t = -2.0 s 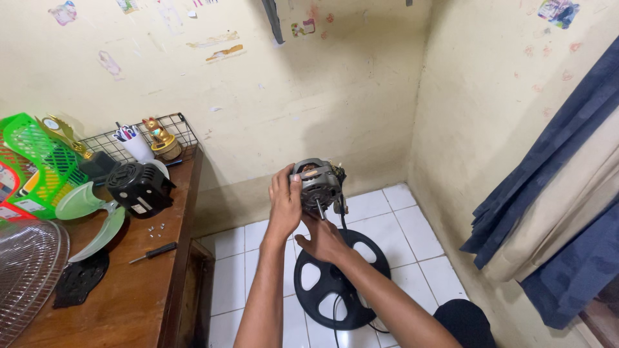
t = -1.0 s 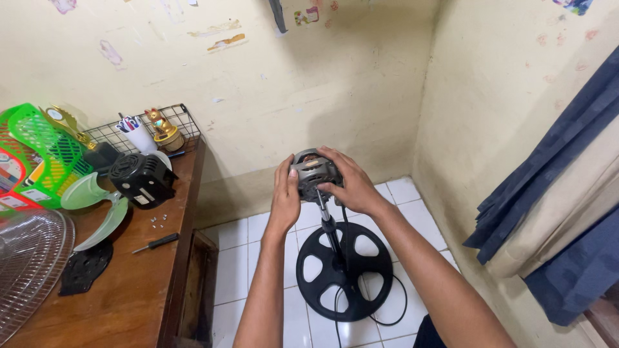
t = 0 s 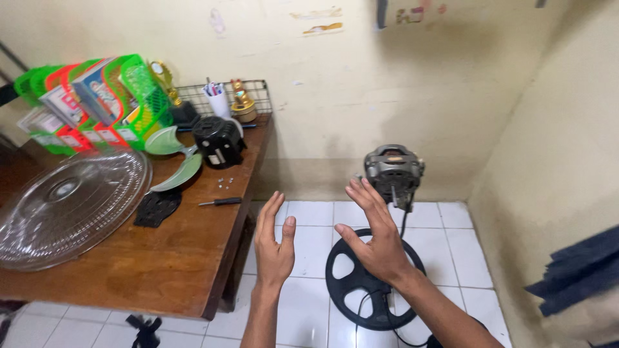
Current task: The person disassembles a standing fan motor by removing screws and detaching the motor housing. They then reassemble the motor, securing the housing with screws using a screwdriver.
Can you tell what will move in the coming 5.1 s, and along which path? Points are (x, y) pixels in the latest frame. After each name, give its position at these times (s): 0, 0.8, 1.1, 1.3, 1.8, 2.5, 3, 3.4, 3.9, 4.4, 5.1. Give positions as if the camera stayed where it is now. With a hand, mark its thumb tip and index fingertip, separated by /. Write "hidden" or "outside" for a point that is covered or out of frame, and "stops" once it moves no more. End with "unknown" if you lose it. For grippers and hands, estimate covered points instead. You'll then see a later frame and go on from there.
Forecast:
black-handled screwdriver: (221, 202) (221, 202) (216, 200) (217, 201) (223, 205) (294, 226) (432, 178) (424, 183) (414, 189) (434, 197) (408, 198)
left hand: (292, 216)/(282, 196) (218, 212)/(205, 206) (219, 214)/(208, 206) (221, 214)/(209, 206) (223, 217)/(215, 209) (288, 227)/(284, 221) (364, 203)/(354, 177) (384, 194)/(366, 140) (395, 187)/(374, 159) (410, 187)/(379, 168) (400, 190)/(374, 168)
right hand: (338, 228)/(347, 188) (226, 215)/(222, 199) (222, 206)/(216, 193) (222, 206)/(219, 194) (223, 207)/(226, 202) (294, 232)/(297, 225) (425, 183)/(427, 167) (394, 179)/(407, 167) (409, 192)/(420, 180) (421, 208)/(432, 202) (411, 199)/(409, 192)

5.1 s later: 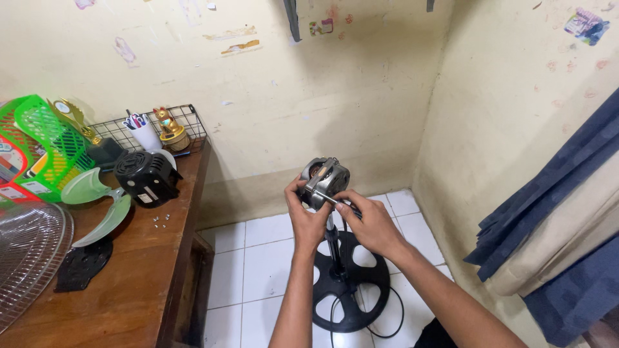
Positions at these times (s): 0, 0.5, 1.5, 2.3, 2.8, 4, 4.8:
left hand: (332, 198)/(305, 181) (336, 205)/(307, 183) (336, 207)/(305, 184) (336, 209)/(303, 191) stops
right hand: (339, 206)/(338, 199) (339, 198)/(337, 205) (342, 215)/(344, 202) (341, 210)/(346, 209) (338, 217)/(342, 203) stops

